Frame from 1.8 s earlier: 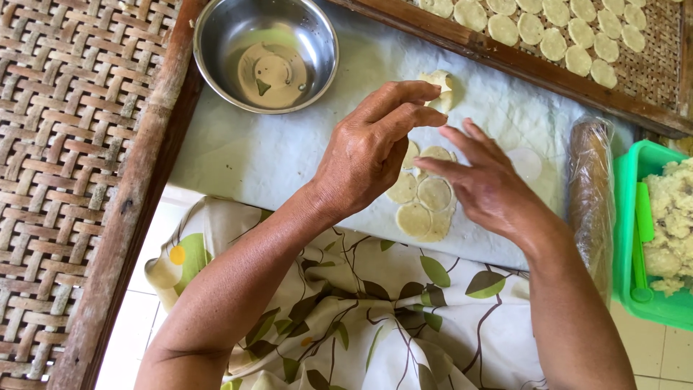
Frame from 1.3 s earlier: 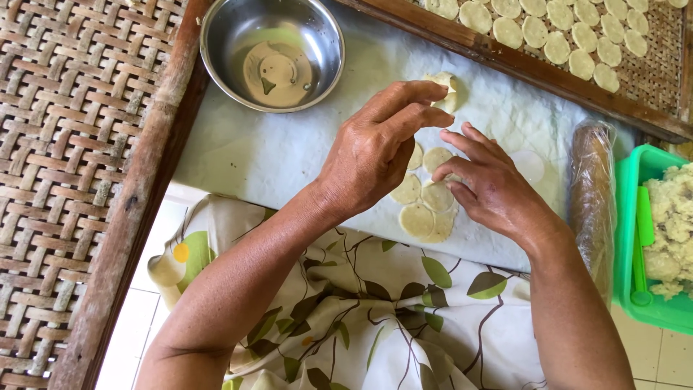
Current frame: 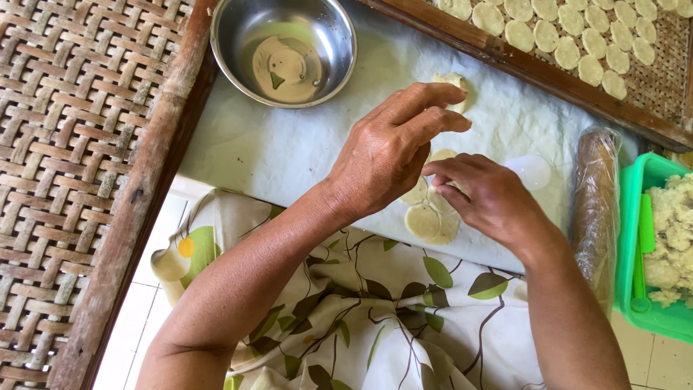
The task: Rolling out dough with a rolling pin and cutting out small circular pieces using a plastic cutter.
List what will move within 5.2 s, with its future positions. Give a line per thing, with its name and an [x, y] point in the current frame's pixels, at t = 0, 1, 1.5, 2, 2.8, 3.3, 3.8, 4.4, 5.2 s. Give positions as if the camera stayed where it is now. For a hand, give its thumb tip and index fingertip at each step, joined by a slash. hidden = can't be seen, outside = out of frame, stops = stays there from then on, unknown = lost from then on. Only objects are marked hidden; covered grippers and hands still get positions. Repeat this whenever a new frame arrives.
small thin dough scrap: [431, 187] [463, 106] [463, 102] [464, 103] hidden hidden hidden hidden hidden
right hand: [438, 187]/[428, 168] [470, 105]/[469, 67] [471, 105]/[469, 92] [492, 117]/[470, 84] [465, 214]/[427, 165] [470, 213]/[432, 164] [458, 210]/[423, 163] [467, 211]/[430, 159] [460, 211]/[424, 162]

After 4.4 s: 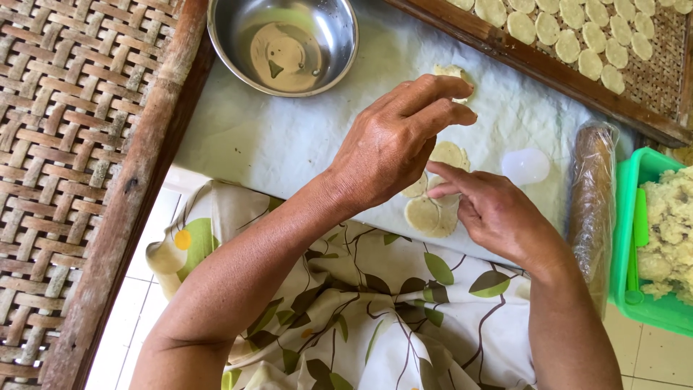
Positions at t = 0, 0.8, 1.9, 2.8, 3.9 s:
right hand: [464, 206]/[429, 154] [458, 206]/[424, 156] [427, 193]/[432, 159] [487, 172]/[460, 141] [490, 222]/[471, 177]

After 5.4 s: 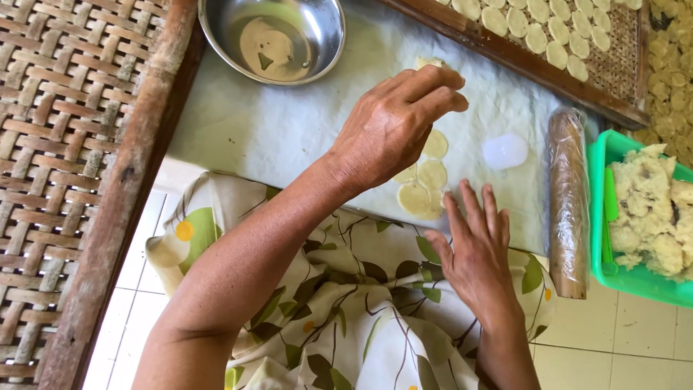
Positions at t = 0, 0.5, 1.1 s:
curved strip of dough trimming: [435, 207] [437, 207] [436, 230]
right hand: [428, 234]/[449, 196] [448, 219]/[443, 206] [442, 249]/[449, 224]

